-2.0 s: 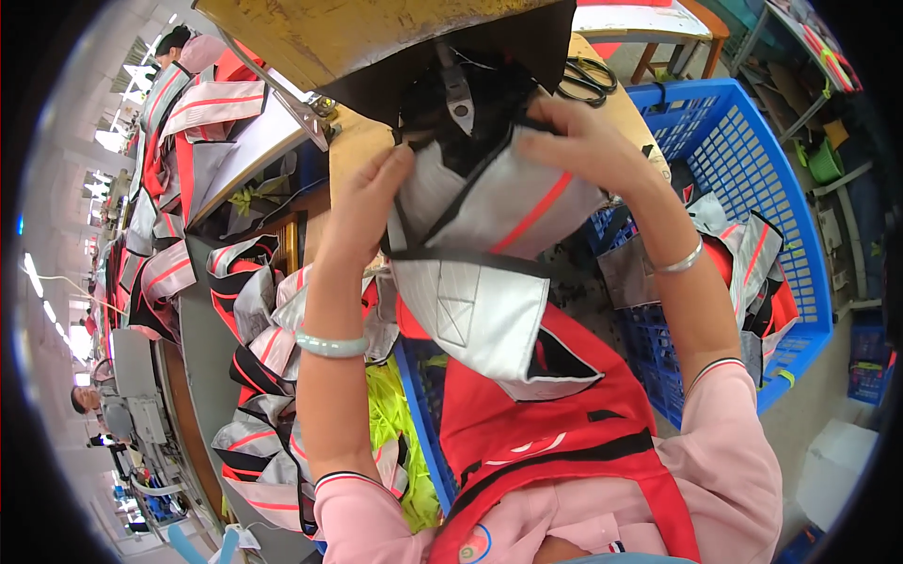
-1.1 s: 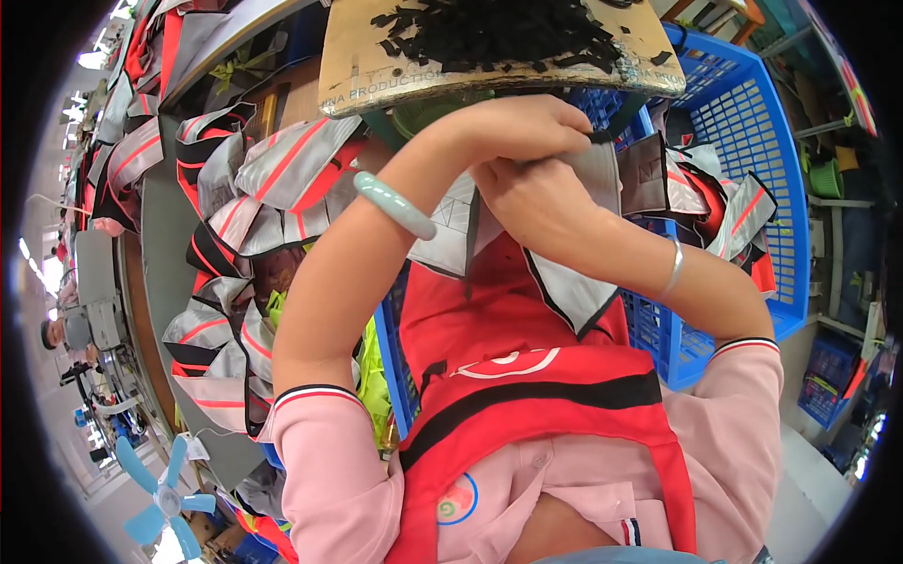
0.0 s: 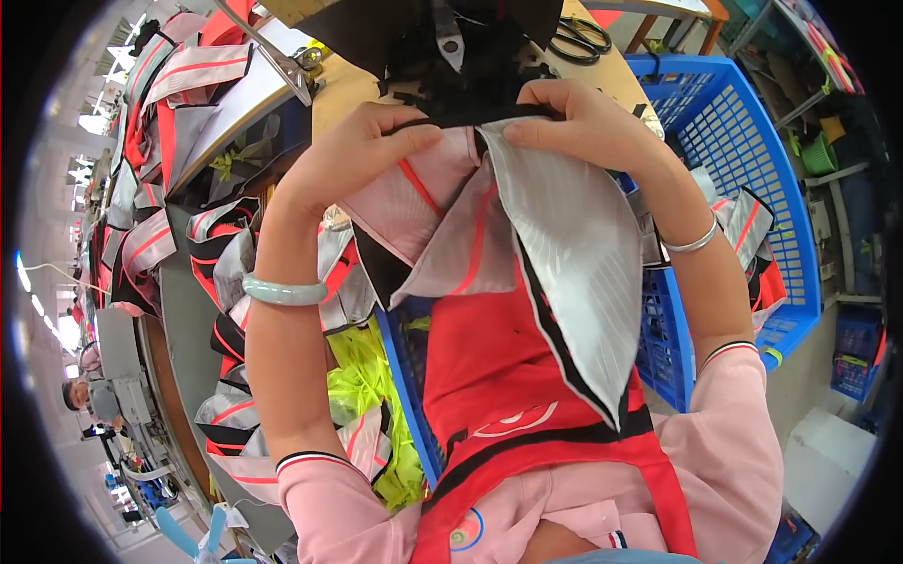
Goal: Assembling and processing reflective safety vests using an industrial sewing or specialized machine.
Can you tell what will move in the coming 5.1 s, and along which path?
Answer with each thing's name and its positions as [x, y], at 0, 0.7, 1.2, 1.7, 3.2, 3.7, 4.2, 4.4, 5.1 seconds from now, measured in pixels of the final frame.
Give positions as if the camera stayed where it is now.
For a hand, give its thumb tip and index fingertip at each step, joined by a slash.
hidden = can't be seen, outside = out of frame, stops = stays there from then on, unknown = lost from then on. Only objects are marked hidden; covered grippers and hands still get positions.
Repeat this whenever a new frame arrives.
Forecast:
grey reflective vest panel with red stripe: [508, 233] [507, 197] [486, 269] [508, 335] [550, 224] [695, 251] [776, 274] [744, 272] [722, 198]
left hand: [434, 141]/[426, 139] [419, 86]/[413, 89] [399, 169]/[397, 167] [553, 224]/[552, 237] [361, 107]/[369, 129] [412, 343]/[410, 347] [407, 377]/[404, 374] [416, 377]/[412, 373] [406, 394]/[404, 395]
right hand: [512, 135]/[529, 127] [494, 81]/[508, 78] [589, 223]/[586, 198] [479, 299]/[482, 278] [578, 89]/[579, 92] unknown

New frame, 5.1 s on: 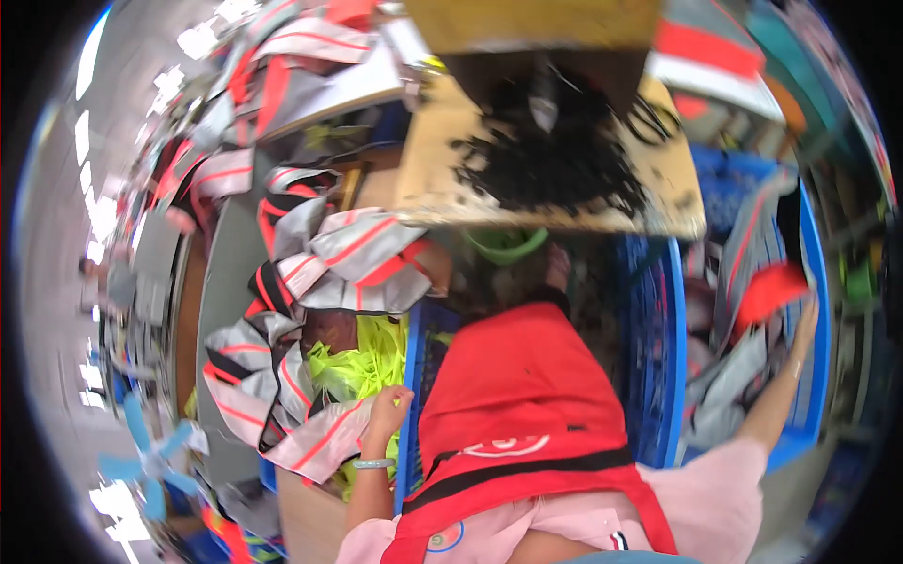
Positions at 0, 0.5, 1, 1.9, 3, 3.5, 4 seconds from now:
grey reflective vest panel with red stripe: [748, 296] [733, 332] stops
chain of grey, red and black vest panels: [360, 261] [360, 261] [343, 260] [263, 463] [464, 304] [475, 258] [485, 241]
left hand: [409, 397]/[406, 397] [395, 383]/[394, 382] [357, 281]/[330, 295] [247, 421]/[260, 395] [531, 244]/[530, 226] [499, 174]/[502, 162] [492, 145]/[499, 145]
right hand: [807, 301]/[809, 297] [760, 342]/[756, 341] [733, 361]/[744, 356] [405, 461]/[373, 444] [584, 226]/[577, 215] [563, 158]/[560, 168] [556, 134]/[553, 144]

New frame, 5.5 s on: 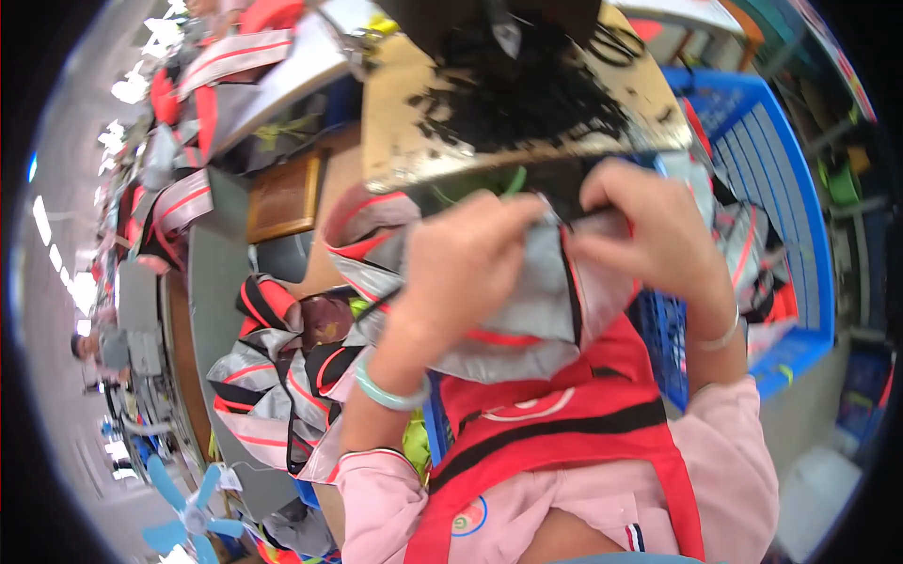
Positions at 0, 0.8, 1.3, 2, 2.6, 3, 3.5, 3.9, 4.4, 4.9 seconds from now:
chain of grey, red and black vest panels: [522, 296] [508, 199] [510, 188] [535, 271] [525, 232] [523, 201] [522, 192] [522, 195] [509, 272] [528, 263]
left hand: [511, 238]/[536, 210] [501, 100]/[498, 94] [483, 77]/[473, 78] [541, 231]/[534, 216] [472, 127]/[470, 130] [459, 92]/[458, 99] [452, 73]/[456, 79] [443, 67]/[446, 76] [572, 207]/[566, 191] [507, 222]/[516, 192]
right hand: [587, 242]/[596, 205] [539, 91]/[545, 96] [547, 62]/[549, 68] [561, 227]/[563, 213] [578, 120]/[583, 117] [549, 85]/[554, 86] [545, 66]/[548, 67] [553, 55]/[556, 57] [552, 239]/[535, 151] [589, 217]/[600, 194]

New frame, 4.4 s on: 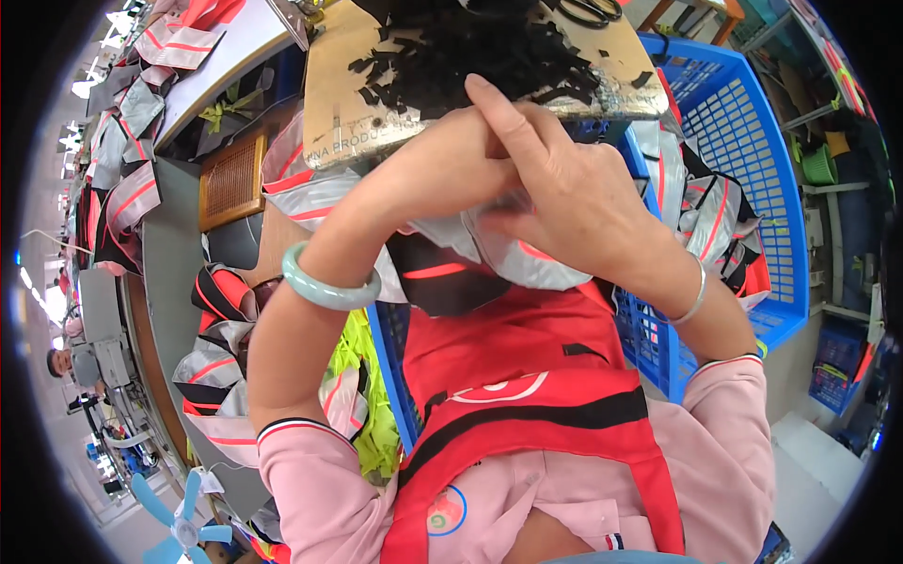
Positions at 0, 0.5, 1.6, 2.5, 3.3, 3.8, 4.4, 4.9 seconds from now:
chain of grey, red and black vest panels: [459, 254] [480, 243] [430, 150] [435, 250] [445, 296] [412, 182] [408, 167] [449, 298]
grey reflective vest panel with black edging: hidden hidden hidden hidden [582, 259] [558, 170] [557, 154] [721, 256]
left hand: [530, 176]/[522, 157] [453, 196]/[463, 161] [434, 42]/[428, 45] [533, 176]/[520, 176] [451, 206]/[442, 190] [436, 50]/[432, 52] [426, 29]/[425, 29] [423, 239]/[420, 228]
right hand: [507, 213]/[484, 111] [551, 188]/[564, 161] [502, 37]/[513, 25] [499, 244]/[497, 230] [552, 183]/[555, 166] [506, 41]/[515, 56] [491, 14]/[496, 20] unknown

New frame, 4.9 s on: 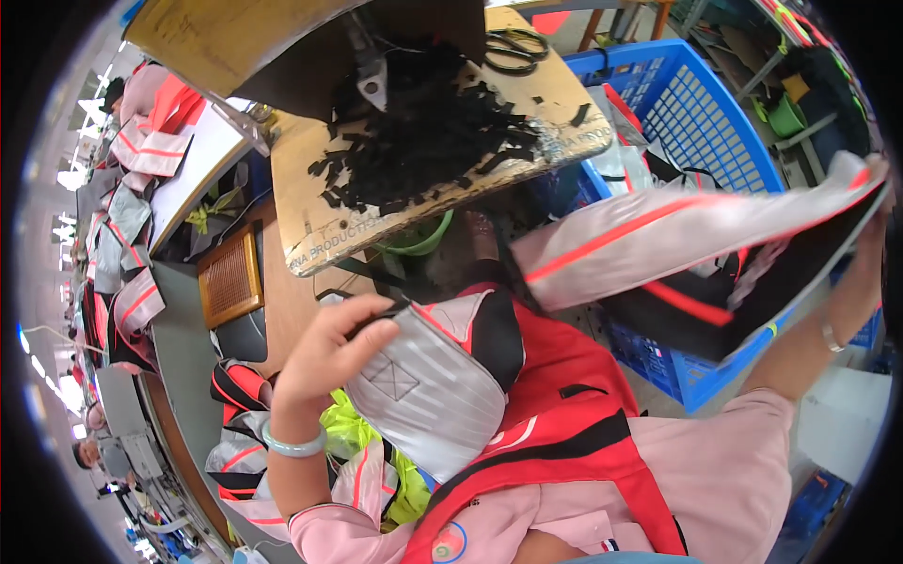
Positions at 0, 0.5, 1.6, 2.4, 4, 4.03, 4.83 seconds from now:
chain of grey, red and black vest panels: [430, 374] [447, 377] [454, 310] [409, 248] [412, 249] [413, 244] [447, 339]
left hand: [396, 329]/[393, 318] [547, 276]/[542, 258] [425, 241]/[420, 221] [383, 146]/[374, 145] [378, 136]/[371, 121] [377, 135]/[368, 122] [506, 252]/[494, 232]

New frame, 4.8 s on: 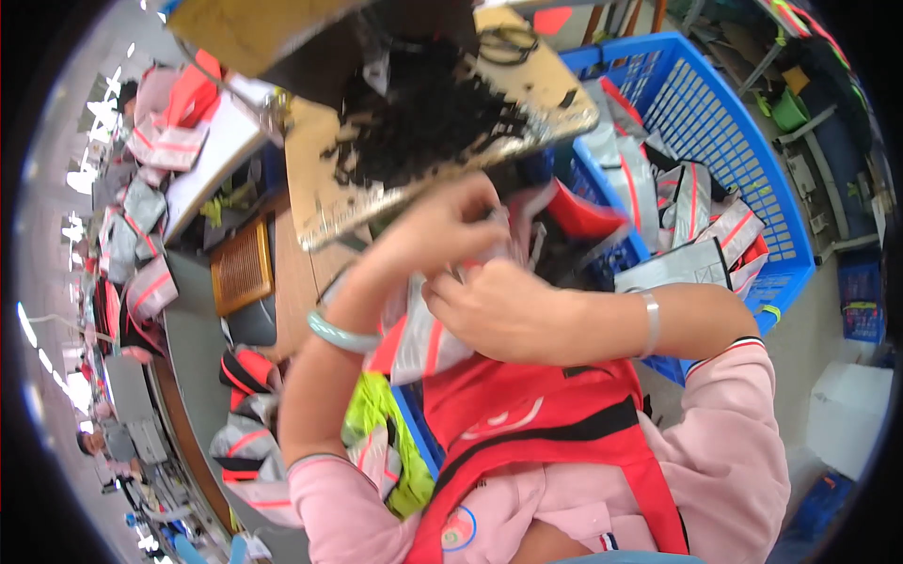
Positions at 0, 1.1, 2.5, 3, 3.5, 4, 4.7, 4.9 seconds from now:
chain of grey, red and black vest panels: [444, 310] [469, 290] [407, 220] [408, 234] [463, 280] [537, 337] [496, 319] [464, 292]
left hand: [499, 228]/[488, 211] [429, 258]/[431, 247] [332, 135]/[349, 145] [325, 163]/[344, 169] [425, 231]/[433, 220] [463, 258]/[478, 245] [425, 283]/[423, 269] [393, 241]/[380, 233]
right hand: [475, 318]/[464, 303] [513, 223]/[513, 207] [404, 103]/[407, 112] [439, 118]/[443, 127] [556, 383]/[571, 359] [483, 282]/[447, 262] [491, 247]/[488, 234] [470, 195]/[471, 187]

